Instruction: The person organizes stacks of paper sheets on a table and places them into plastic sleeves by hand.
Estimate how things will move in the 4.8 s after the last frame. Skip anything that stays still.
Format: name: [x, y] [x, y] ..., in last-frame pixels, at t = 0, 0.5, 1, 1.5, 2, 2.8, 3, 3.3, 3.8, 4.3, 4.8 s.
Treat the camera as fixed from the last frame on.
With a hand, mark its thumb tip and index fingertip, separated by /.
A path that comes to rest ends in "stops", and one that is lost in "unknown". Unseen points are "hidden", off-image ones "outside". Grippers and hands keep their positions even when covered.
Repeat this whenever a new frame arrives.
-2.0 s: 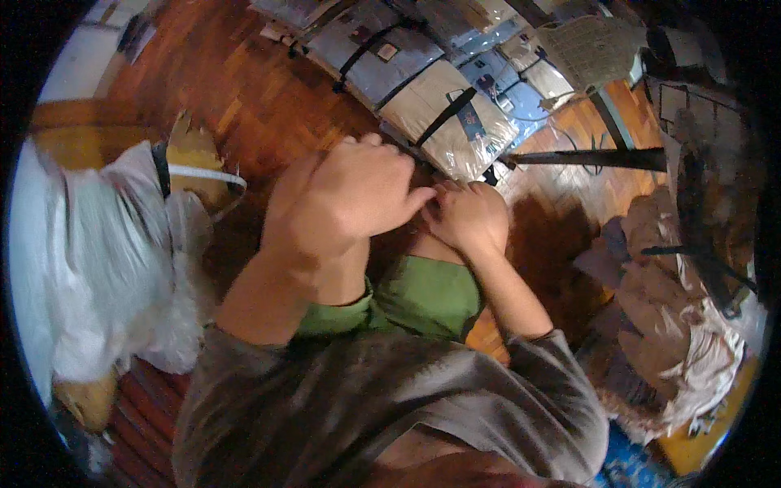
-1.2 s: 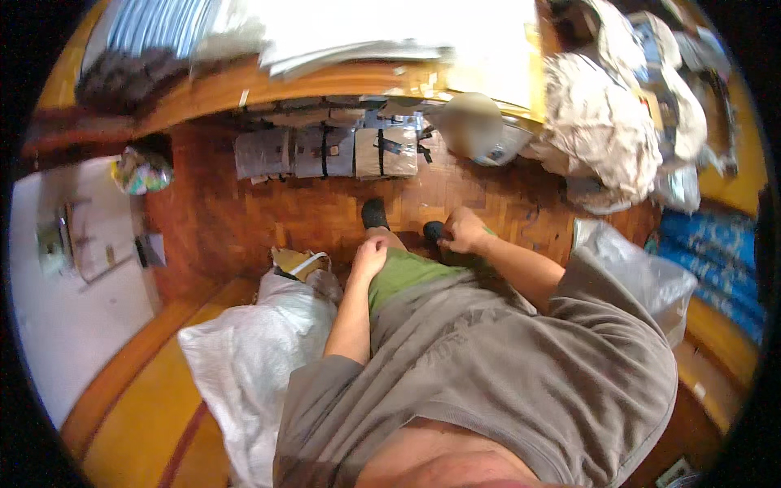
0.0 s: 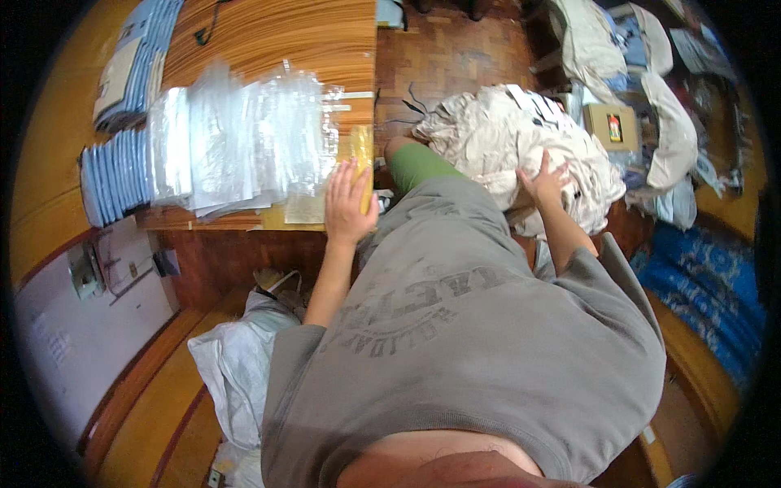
stack of plastic sleeves with white sheets: [262, 144] [262, 144] [262, 144] [275, 147] [288, 136] [279, 120] [286, 117] [275, 126] [308, 103] [335, 93] [212, 60]
bunch of clear plastic sleeves: [210, 140] [210, 140] [210, 140] [210, 140] [200, 143] [190, 139] [205, 143] [192, 144] [219, 119] stops
left hand: [373, 196]/[369, 168] [373, 201]/[375, 180] [353, 159]/[333, 167] [260, 205]/[266, 223] [239, 188]/[252, 197] [243, 182]/[254, 177] [246, 166]/[253, 172] [265, 172]/[268, 179] [299, 141]/[302, 155] [355, 117]/[353, 139] [262, 66]/[247, 92]
right hand: [519, 172]/[546, 150] [501, 76]/[500, 74] outside [231, 100]/[211, 106] [188, 108]/[189, 103] [201, 126]/[200, 114] [227, 134]/[213, 128] [194, 119]/[194, 112] [264, 73]/[254, 66] [317, 88]/[306, 91] [249, 19]/[242, 23]

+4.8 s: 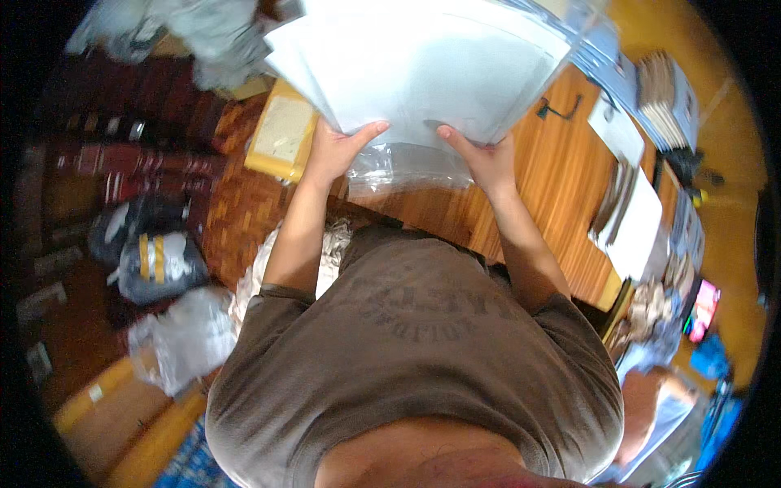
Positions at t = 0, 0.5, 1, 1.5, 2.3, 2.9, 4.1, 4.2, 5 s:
stack of plastic sleeves with white sheets: [417, 79] [505, 183] [470, 159] [441, 145] stops
pile of cream garments: [293, 262] [293, 262] [293, 262] [293, 262] [267, 346] [265, 332] [275, 295] [275, 294] [279, 280]
left hand: [385, 126]/[371, 105] [429, 134]/[432, 118] [406, 177]/[388, 157] [319, 377]/[313, 377] [276, 340]/[261, 352] [281, 333]/[263, 347] [283, 302]/[263, 315] [282, 303]/[263, 315] [286, 293]/[268, 306]
right hand: [445, 126]/[451, 117] [522, 211]/[519, 205] [485, 229]/[475, 238] [412, 273]/[414, 272] [291, 313]/[271, 300] [293, 308]/[273, 289] [299, 261]/[281, 243] [298, 262]/[280, 244] [288, 248]/[277, 227]

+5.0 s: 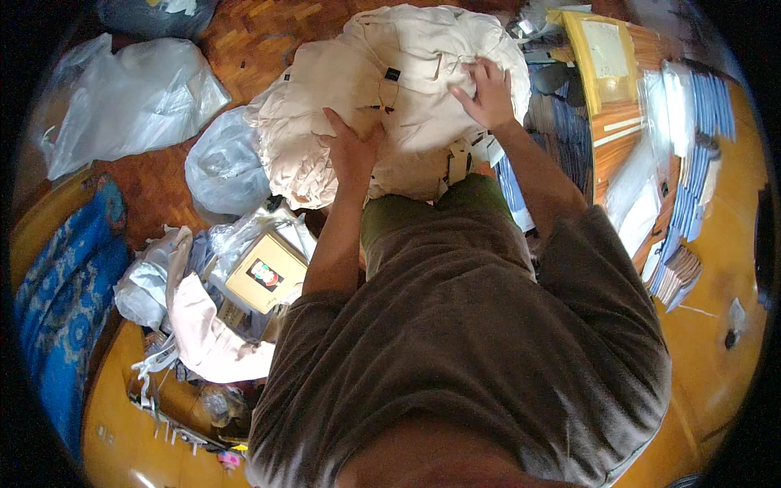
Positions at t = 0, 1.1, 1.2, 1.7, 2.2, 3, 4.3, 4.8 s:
stack of plastic sleeves with white sheets: [637, 195] [623, 197] [627, 200] [621, 187] [626, 204] [635, 204] [628, 210] [627, 210]
pile of cream garments: [388, 104] [659, 188] stops
left hand: [382, 126]/[323, 116] [601, 168]/[586, 155] [601, 184]/[589, 169] [611, 155]/[607, 146] [627, 144]/[614, 136] [643, 200]/[648, 186] [634, 201]/[643, 191] [636, 217]/[634, 208]
right hand: [449, 88]/[463, 60] [619, 226]/[631, 229] [624, 242]/[635, 247] [625, 234]/[621, 239] [613, 255]/[612, 273] [623, 249]/[620, 250] [631, 249]/[623, 243] [630, 235]/[616, 238]

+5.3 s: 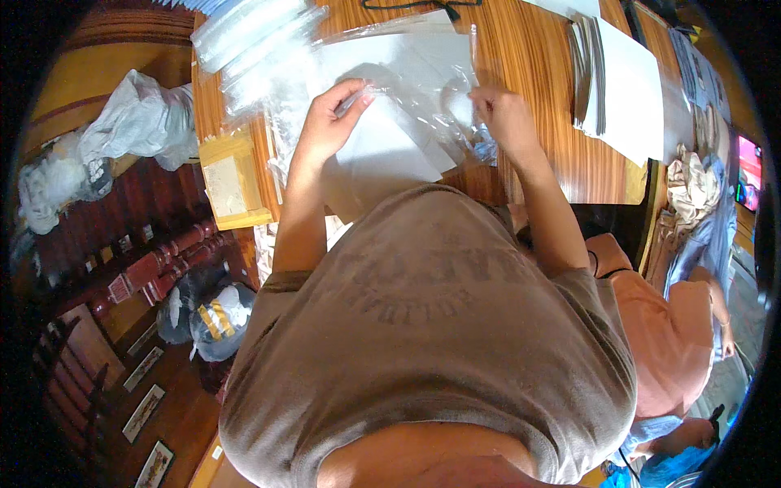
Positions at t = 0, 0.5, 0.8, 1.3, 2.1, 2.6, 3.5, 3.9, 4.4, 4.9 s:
stack of plastic sleeves with white sheets: [393, 112] [394, 120] [394, 127] [394, 117] [385, 117] [388, 128] [374, 123] [378, 124] [378, 125] [377, 135]
left hand: [370, 99]/[370, 91] [401, 94]/[401, 82] [407, 96]/[412, 83] [394, 101]/[391, 96] [369, 91]/[370, 83] [381, 118]/[382, 112] [335, 115]/[334, 103] [354, 109]/[362, 101] [362, 106]/[370, 92] [362, 105]/[375, 95]
right hand: [474, 101]/[471, 96] [447, 114]/[447, 107] [432, 114]/[433, 111] [429, 92]/[442, 92] [422, 113]/[427, 115] [485, 93]/[513, 86] [442, 84]/[457, 83] [423, 108]/[415, 102] [429, 88]/[446, 89] [403, 128]/[397, 120]

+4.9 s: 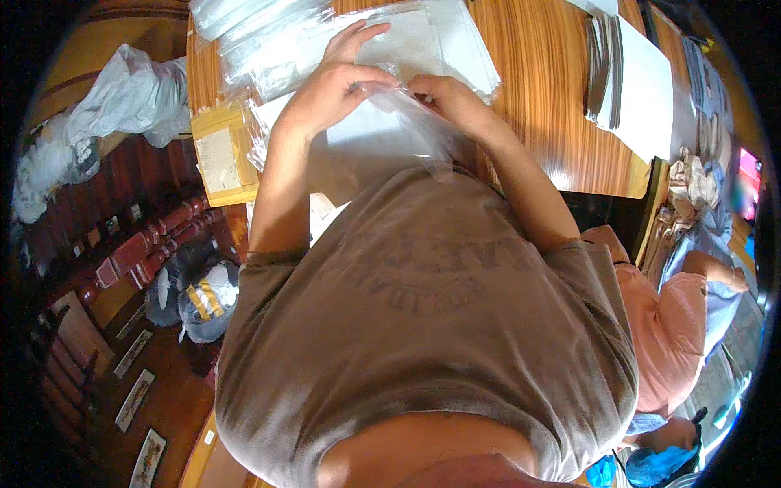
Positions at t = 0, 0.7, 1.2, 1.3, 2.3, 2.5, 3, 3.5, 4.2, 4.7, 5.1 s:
stack of plastic sleeves with white sheets: [388, 110] [389, 104] [388, 99] [388, 102] [379, 109] [380, 106] [364, 115] [374, 104] [375, 113] [371, 121] [368, 117]
left hand: [375, 77]/[391, 67] [369, 87]/[383, 72] [364, 86]/[376, 72] [362, 77]/[368, 59] [351, 84]/[359, 72] [354, 71]/[354, 59] [360, 81]/[375, 71] [360, 85]/[370, 70] [358, 89]/[367, 73] [353, 69]/[366, 58] [347, 80]/[355, 68]
right hand: [415, 104]/[408, 95] [452, 69]/[466, 76] [419, 77]/[431, 68] [421, 66]/[440, 59] [414, 65]/[432, 59] [448, 51]/[450, 51] [401, 90]/[405, 88] [432, 63]/[440, 66] [399, 65]/[417, 63] [409, 79]/[401, 72] [392, 66]/[413, 61]

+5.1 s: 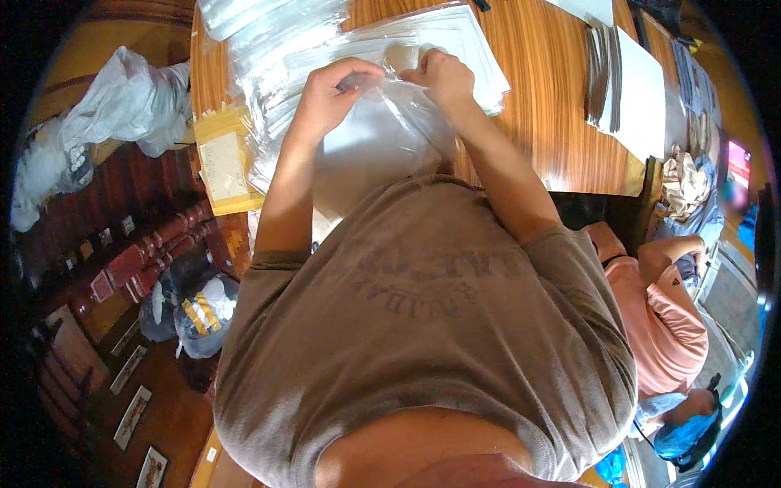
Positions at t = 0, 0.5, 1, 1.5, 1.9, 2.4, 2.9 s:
stack of plastic sleeves with white sheets: [384, 122] [382, 119] [380, 117] [379, 121] [383, 118] [403, 117] [440, 109]
left hand: [368, 83]/[376, 72] [374, 73]/[385, 61] [369, 79]/[377, 60] [362, 67]/[385, 63] [363, 75]/[381, 59] [395, 66]/[414, 55] [485, 61]/[491, 42]
right hand: [405, 73]/[425, 69] [417, 79]/[420, 68] [409, 66]/[421, 64] [406, 86]/[400, 72] [395, 69]/[415, 65] [464, 73]/[463, 70] [475, 87]/[487, 81]

